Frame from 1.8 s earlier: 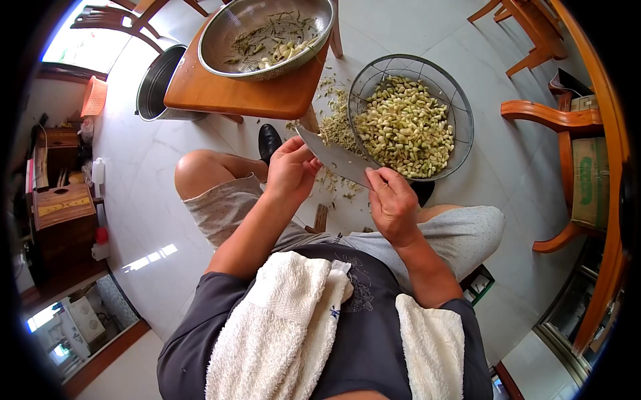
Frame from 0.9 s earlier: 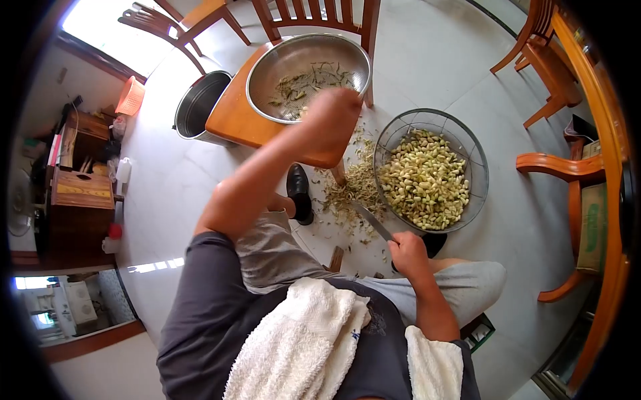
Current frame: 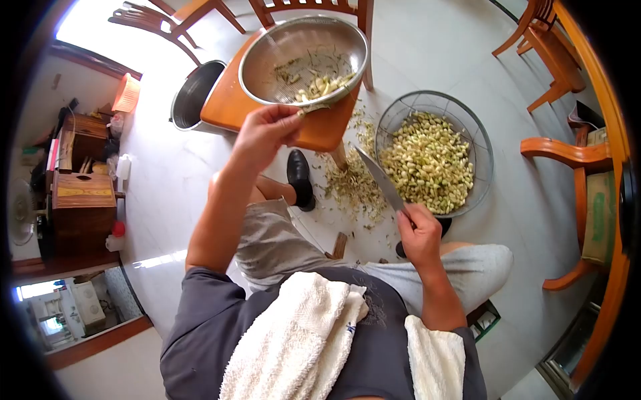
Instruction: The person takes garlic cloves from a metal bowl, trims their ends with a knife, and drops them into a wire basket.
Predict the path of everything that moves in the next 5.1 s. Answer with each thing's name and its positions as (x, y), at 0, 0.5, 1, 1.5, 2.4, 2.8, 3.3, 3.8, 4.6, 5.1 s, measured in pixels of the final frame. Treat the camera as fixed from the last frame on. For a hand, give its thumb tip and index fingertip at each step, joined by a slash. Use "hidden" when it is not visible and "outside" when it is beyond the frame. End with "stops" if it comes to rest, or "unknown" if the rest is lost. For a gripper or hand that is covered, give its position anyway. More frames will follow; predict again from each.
steel kitchen knife: (385, 184) (364, 198) (367, 198) (365, 199) (385, 188) (380, 190) (374, 194) (381, 208) (365, 216) (376, 194)
garlic clove: (306, 111) (326, 167) (329, 169) (329, 171) (339, 169) (340, 169) (345, 171) (382, 162) hidden hidden
left hand: (297, 117)/(299, 115) (339, 176)/(340, 176) (345, 179)/(347, 178) (343, 182)/(346, 184) (336, 170)/(338, 163) (339, 171)/(338, 165) (344, 176)/(343, 170) (378, 165)/(378, 160) (286, 70)/(284, 70) (285, 99)/(291, 95)
right hand: (402, 215)/(402, 204) (395, 225)/(393, 209) (394, 225)/(393, 209) (394, 225)/(393, 210) (398, 216)/(399, 209) (394, 219)/(395, 211) (391, 220)/(392, 214) (394, 226)/(397, 227) (384, 232)/(385, 233) (394, 220)/(399, 220)

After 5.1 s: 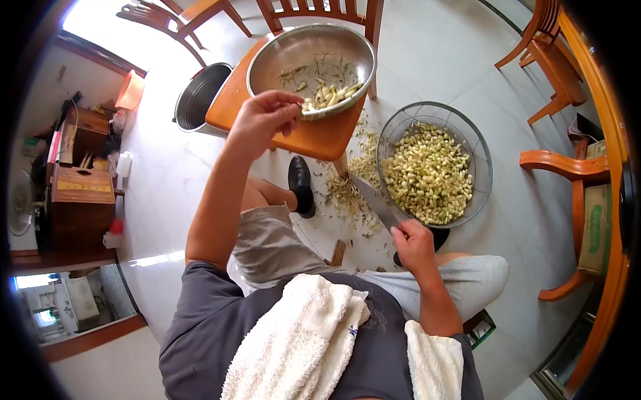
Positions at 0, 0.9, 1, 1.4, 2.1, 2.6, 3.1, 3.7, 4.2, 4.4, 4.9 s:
steel kitchen knife: (378, 205) (370, 206) (369, 207) (367, 208) (381, 202) (381, 199) (374, 200) (375, 226) (373, 227) (367, 228) (371, 223)
garlic clove: (303, 105) (340, 186) (341, 187) (334, 179) (336, 175) (339, 168) (347, 177) (417, 171) hidden hidden hidden
left hand: (294, 108)/(299, 105) (348, 192)/(341, 186) (349, 193)/(343, 188) (349, 195)/(345, 187) (333, 175)/(338, 166) (335, 169)/(334, 167) (348, 180)/(345, 175) (416, 178)/(416, 169) (308, 60)/(302, 61) (281, 63)/(278, 62) (293, 62)/(294, 60)
right hand: (395, 230)/(399, 230) (398, 235)/(398, 223) (397, 236)/(396, 223) (395, 236)/(395, 222) (397, 227)/(399, 226) (397, 229)/(398, 222) (394, 229)/(395, 223) (386, 240)/(391, 241) (388, 244)/(392, 244) (382, 243)/(385, 243) (384, 239)/(386, 239)

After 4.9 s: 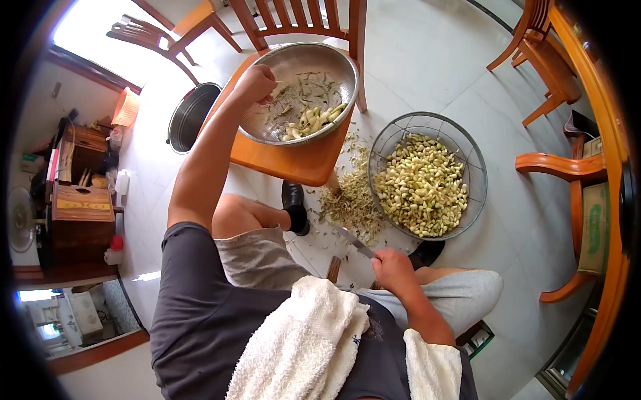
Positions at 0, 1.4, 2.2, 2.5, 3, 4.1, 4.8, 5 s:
steel kitchen knife: (360, 245) (376, 224) (378, 220) (369, 224) (358, 231) (364, 242) (352, 250) (356, 248)
garlic clove: (279, 87) (341, 202) (332, 197) (336, 200) (328, 210) (387, 204) hidden hidden
left hand: (275, 86)/(276, 83) (338, 201)/(336, 197) (336, 201)/(335, 195) (336, 203)/(334, 200) (338, 213)/(338, 213) (383, 208)/(387, 194) (287, 106)/(281, 106) (284, 95)/(281, 94)
right hand: (373, 261)/(376, 260) (390, 250)/(391, 243) (391, 248)/(392, 242) (388, 252)/(389, 242) (387, 257)/(384, 245) (377, 259)/(381, 259) (367, 265)/(370, 265) (370, 265)/(372, 263)

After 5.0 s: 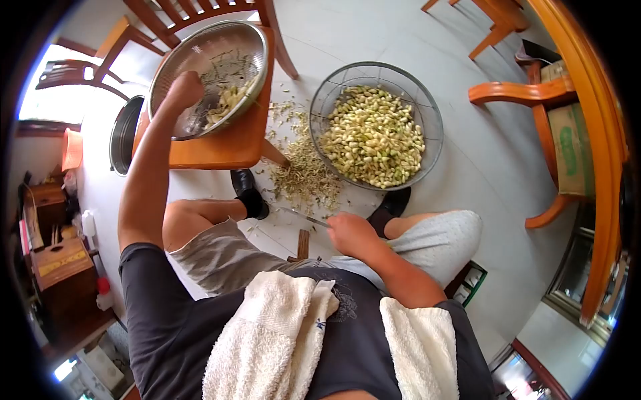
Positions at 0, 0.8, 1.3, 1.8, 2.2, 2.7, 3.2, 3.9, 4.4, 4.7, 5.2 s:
steel kitchen knife: (311, 219) (292, 207) (296, 205) (297, 201) (309, 194) (308, 194) (305, 196) (315, 223) (309, 226) (304, 226) (309, 217)
garlic clove: hidden (248, 186) (253, 186) (259, 188) (256, 195) (263, 180) (266, 181) (346, 135) hidden hidden hidden
left hand: (199, 84)/(197, 84) (267, 198)/(265, 197) (270, 194)/(271, 197) (268, 196)/(270, 196) (251, 192)/(254, 185) (255, 181)/(255, 176) (264, 181)/(263, 178) (350, 141)/(341, 134) (204, 81)/(202, 85) (225, 82)/(212, 89) (194, 80)/(199, 80)
right hand: (330, 232)/(333, 230) (333, 226)/(326, 217) (335, 226)/(329, 215) (335, 221)/(329, 211) (335, 216)/(334, 209) (334, 221)/(333, 213) (331, 220)/(329, 213) (338, 234)/(340, 235) (329, 236)/(332, 234) (324, 235)/(327, 233) (331, 227)/(332, 225)

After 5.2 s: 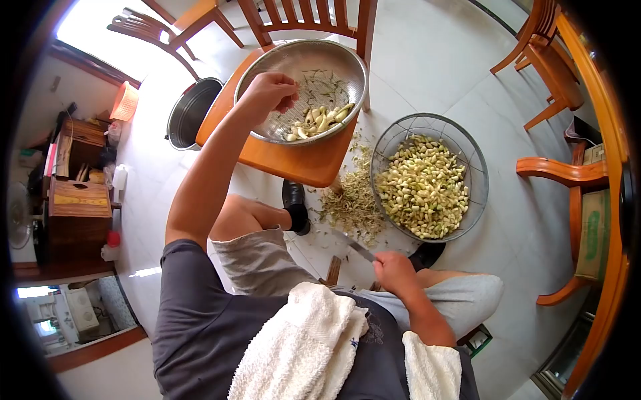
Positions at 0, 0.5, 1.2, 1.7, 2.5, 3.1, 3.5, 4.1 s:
steel kitchen knife: (359, 248) (360, 230) (375, 230) (380, 228) (365, 232) (374, 243) (370, 246) (357, 250)
garlic clove: (297, 88) (335, 208) (340, 216) (353, 215) (338, 207) (364, 214) hidden hidden
left hand: (294, 89)/(298, 90) (336, 212)/(333, 214) (337, 215)/(340, 212) (347, 209)/(349, 210) (343, 211)/(346, 211) (362, 213)/(362, 211) (377, 150)/(376, 147) (301, 137)/(301, 132)
right hand: (376, 263)/(377, 261) (383, 259)/(384, 250) (391, 254)/(391, 251) (394, 256)/(394, 249) (388, 260)/(389, 249) (389, 259)/(389, 260) (383, 262)/(386, 262) (374, 268)/(375, 267)

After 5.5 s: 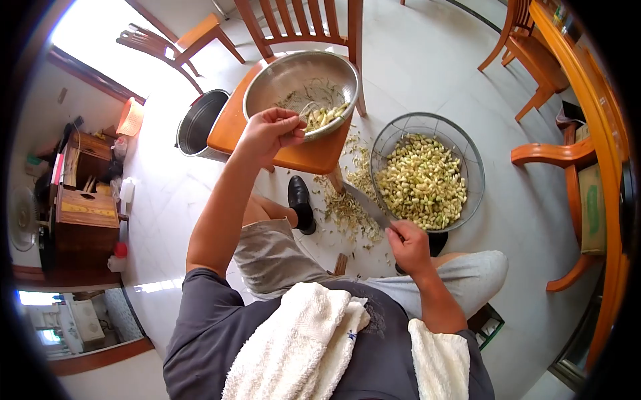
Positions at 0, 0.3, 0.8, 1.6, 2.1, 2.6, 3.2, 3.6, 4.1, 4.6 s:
garlic clove: (303, 117) (344, 176) (348, 183) (346, 186) (343, 186) (342, 187) (343, 188) (344, 193) (340, 182) (345, 183)
left hand: (293, 118)/(297, 116) (339, 175)/(344, 171) (346, 184)/(346, 186) (348, 189)/(346, 188) (346, 188)/(344, 189) (344, 189)/(344, 190) (345, 189)/(343, 191) (340, 193)/(342, 190) (335, 182)/(340, 177) (342, 182)/(341, 182)

